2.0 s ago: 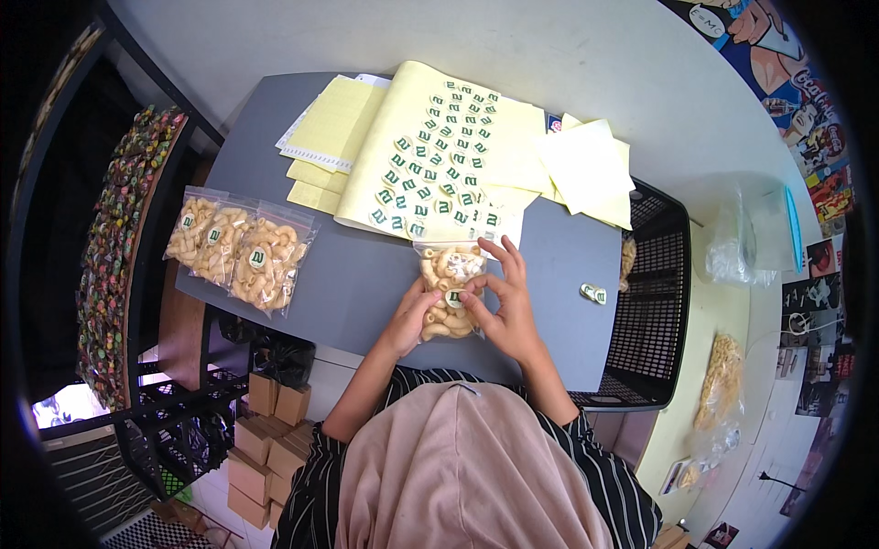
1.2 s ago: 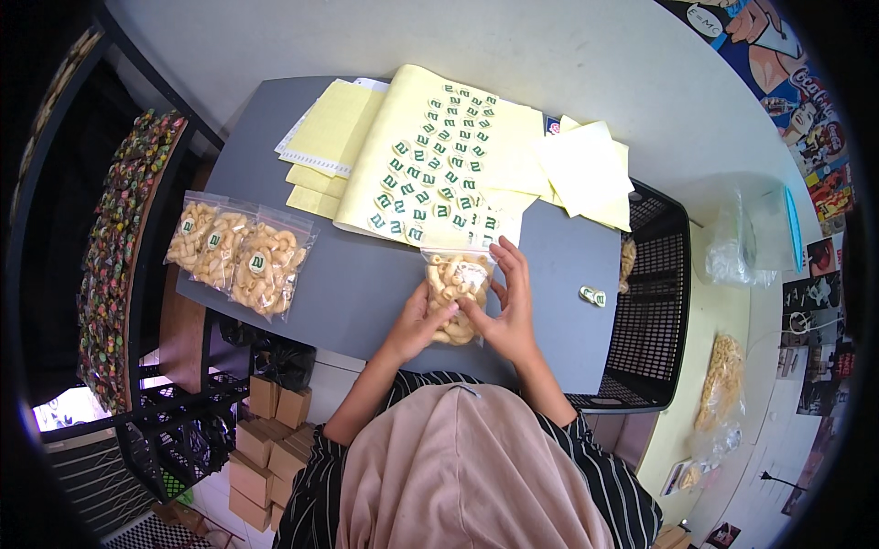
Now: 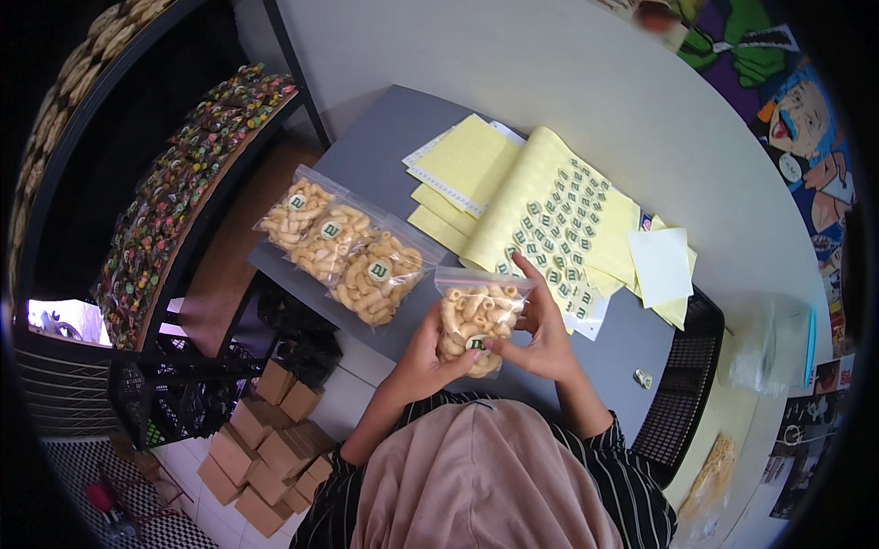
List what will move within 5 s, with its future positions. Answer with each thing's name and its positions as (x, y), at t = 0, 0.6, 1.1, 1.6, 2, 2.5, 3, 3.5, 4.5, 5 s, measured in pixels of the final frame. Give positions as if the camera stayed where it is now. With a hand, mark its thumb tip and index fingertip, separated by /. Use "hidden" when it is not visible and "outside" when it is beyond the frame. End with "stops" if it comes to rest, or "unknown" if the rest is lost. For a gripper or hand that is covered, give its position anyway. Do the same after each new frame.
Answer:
clear zip bag of macaroni snacks: (478, 321) (373, 149) (347, 160) (355, 157) stops
clear zip bag of macaroni snacks: hidden hidden hidden hidden hidden hidden hidden (591, 374) (586, 377) (671, 375)
clear zip bag of macaroni snacks: hidden hidden hidden hidden hidden hidden (633, 385) (633, 385) (619, 384) (703, 398)
left hand: (478, 351)/(459, 292) (271, 337)/(255, 310) (265, 342)/(250, 323) (269, 346)/(255, 329) (276, 345)/(260, 325) (349, 372)/(343, 320) (566, 374)/(573, 357) (576, 360)/(581, 354) (573, 365)/(575, 362) (584, 368)/(586, 365)
right hand: (489, 339)/(519, 254) (372, 143)/(412, 124) (365, 157)/(356, 148) (368, 165)/(361, 158) (353, 171)/(354, 161) (461, 163)/(455, 138) (720, 365)/(720, 365) (596, 387)/(588, 391) (615, 388)/(604, 380) (699, 409)/(695, 390)

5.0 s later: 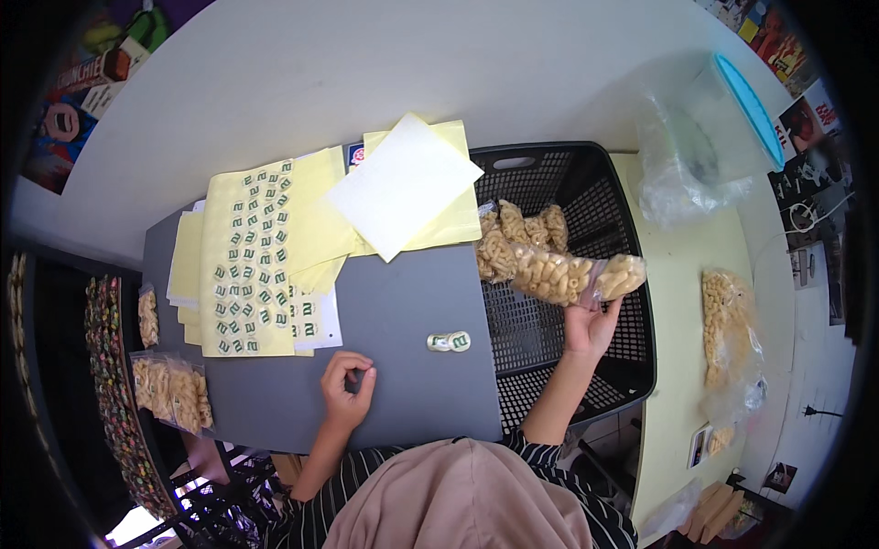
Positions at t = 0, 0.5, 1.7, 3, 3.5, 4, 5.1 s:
clear zip bag of macaroni snacks: (549, 276) (390, 286) (283, 372) (311, 397) (311, 397) (311, 397) (301, 390)
clear zip bag of macaroni snacks: (617, 277) (476, 258) (383, 274) stops
left hand: (371, 367)/(365, 366) (403, 382)/(396, 355) (288, 387)/(287, 350) (260, 367)/(224, 341) (263, 368)/(222, 341) unknown
right hand: (623, 291)/(605, 268) (481, 275)/(473, 262) (281, 365)/(286, 331) (270, 343)/(259, 340) (271, 340)/(266, 337) (282, 343)/(272, 338) (329, 362)/(323, 363)

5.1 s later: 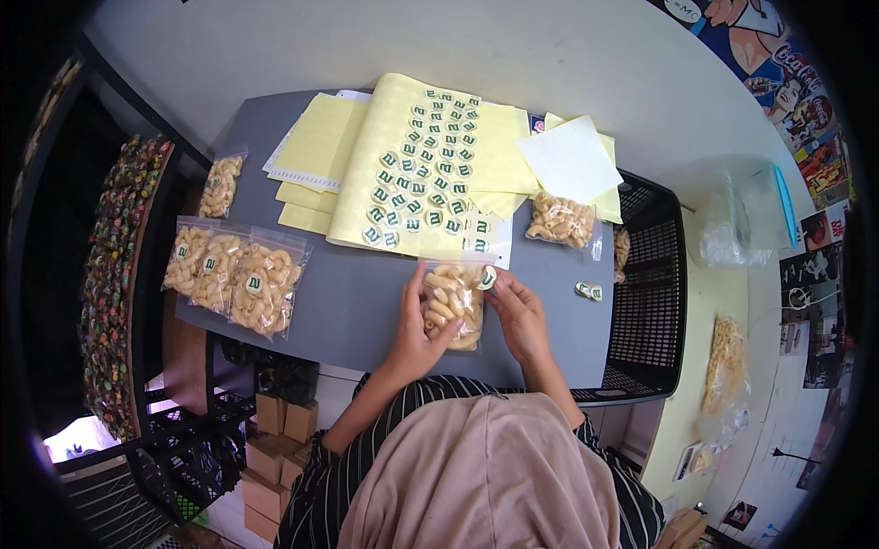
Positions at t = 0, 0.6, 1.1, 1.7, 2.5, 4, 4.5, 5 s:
clear zip bag of macaroni snacks: (452, 303) (447, 287) (447, 288) (447, 290) (447, 279) (259, 180) (249, 192) (249, 192)
round white sticker with green logo: (488, 279) (451, 295) (452, 297) (453, 299) (451, 289) (258, 175) (244, 187) (244, 187)
left hand: (458, 320)/(424, 269) (451, 312)/(423, 258) (447, 311)/(420, 258) (453, 312)/(423, 263) (441, 286)/(416, 244) (190, 368)/(169, 364) (197, 352)/(176, 342) (330, 318)/(317, 295)
right hand: (498, 280)/(484, 282) (463, 297)/(468, 298) (461, 299)/(468, 298) (455, 301)/(465, 304) (459, 288)/(482, 273) (265, 180)/(293, 145) (274, 174)/(286, 145) (590, 210)/(615, 206)

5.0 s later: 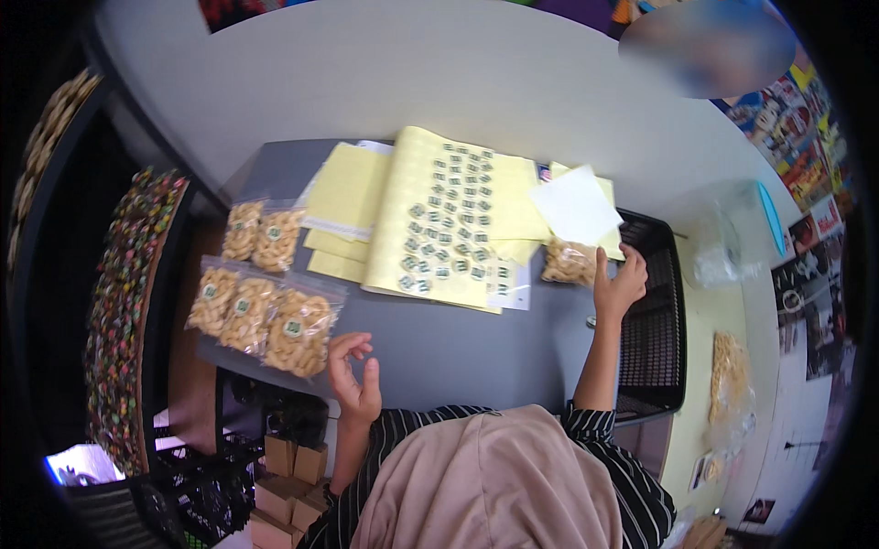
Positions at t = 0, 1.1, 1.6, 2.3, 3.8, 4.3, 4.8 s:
clear zip bag of macaroni snacks: (571, 264) (502, 306) (488, 316) (477, 328) (374, 340) (385, 322) (389, 318)
left hand: (372, 360)/(360, 339) (495, 332)/(483, 299) (486, 335)/(474, 302) (475, 337)/(461, 305) (338, 331)/(368, 301) (354, 312)/(377, 286) (359, 307)/(379, 281)
right hand: (597, 251)/(618, 246) (517, 319)/(540, 273) (494, 335)/(499, 296) (485, 331)/(487, 304) (420, 291)/(425, 280) (404, 289)/(411, 284) (413, 286)/(416, 286)

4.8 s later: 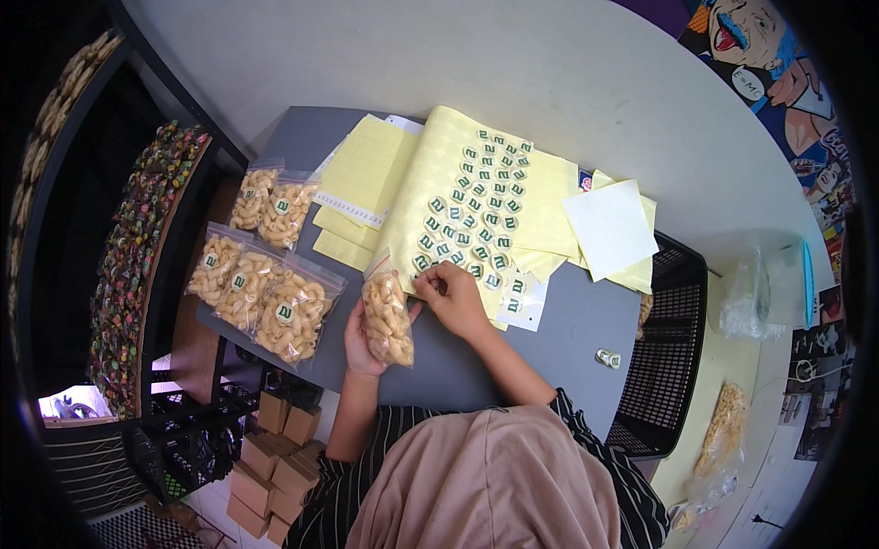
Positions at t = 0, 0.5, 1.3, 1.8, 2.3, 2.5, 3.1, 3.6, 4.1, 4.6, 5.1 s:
clear zip bag of macaroni snacks: (387, 314) (380, 314) (385, 334) (409, 320) (419, 322) (420, 324) (424, 324) (432, 324) stops
round white sticker with green logo: (418, 283) (421, 284) (435, 266) (432, 329) (433, 347) (433, 345) (437, 345) (440, 344) (446, 340) (442, 336) (450, 344)
left hand: (359, 298)/(384, 272) (355, 299)/(377, 271) (350, 318)/(384, 295) (409, 326)/(400, 291) (413, 326)/(407, 293) (416, 327)/(411, 296) (421, 328)/(416, 297) (428, 328)/(425, 298) (428, 324)/(425, 293) stops
right hand: (419, 283)/(423, 283) (425, 281)/(427, 284) (443, 263)/(440, 270) (446, 340)/(451, 334) (445, 366)/(445, 357) (444, 365)/(445, 357) (443, 359)/(444, 352) (455, 359)/(459, 339) (454, 360)/(451, 350) (452, 354)/(453, 342) (463, 344)/(469, 334)

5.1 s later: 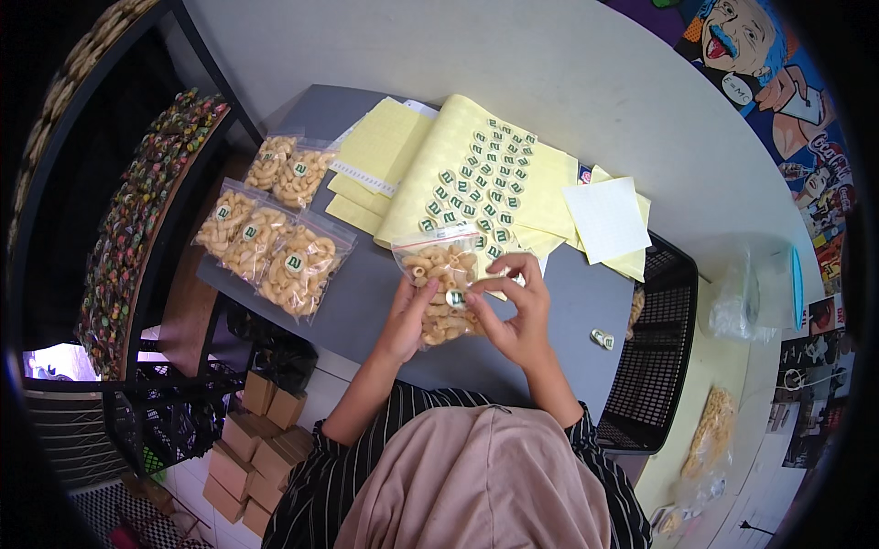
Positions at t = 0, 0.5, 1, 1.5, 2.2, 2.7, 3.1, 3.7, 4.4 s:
clear zip bag of macaroni snacks: (442, 285) (446, 291) (455, 298) (452, 306) (362, 312) (290, 131) (264, 155) stops
round white sticker with green logo: (456, 298) (451, 295) (457, 302) (458, 313) (379, 329) (310, 121) (279, 138) (277, 144) hidden
left hand: (434, 279)/(435, 255) (436, 283)/(439, 256) (461, 307)/(448, 265) (456, 321)/(445, 272) (385, 337)/(349, 269) (215, 334)/(201, 293) (195, 348)/(187, 328) (203, 341)/(195, 323) (390, 307)/(393, 282)
right hand: (469, 299)/(475, 289) (464, 297)/(471, 287) (465, 296)/(495, 240) (459, 297)/(474, 235) (386, 325)/(377, 252) (307, 124)/(327, 104) (275, 142)/(296, 119) (281, 142)/(303, 122) (635, 232)/(638, 230)

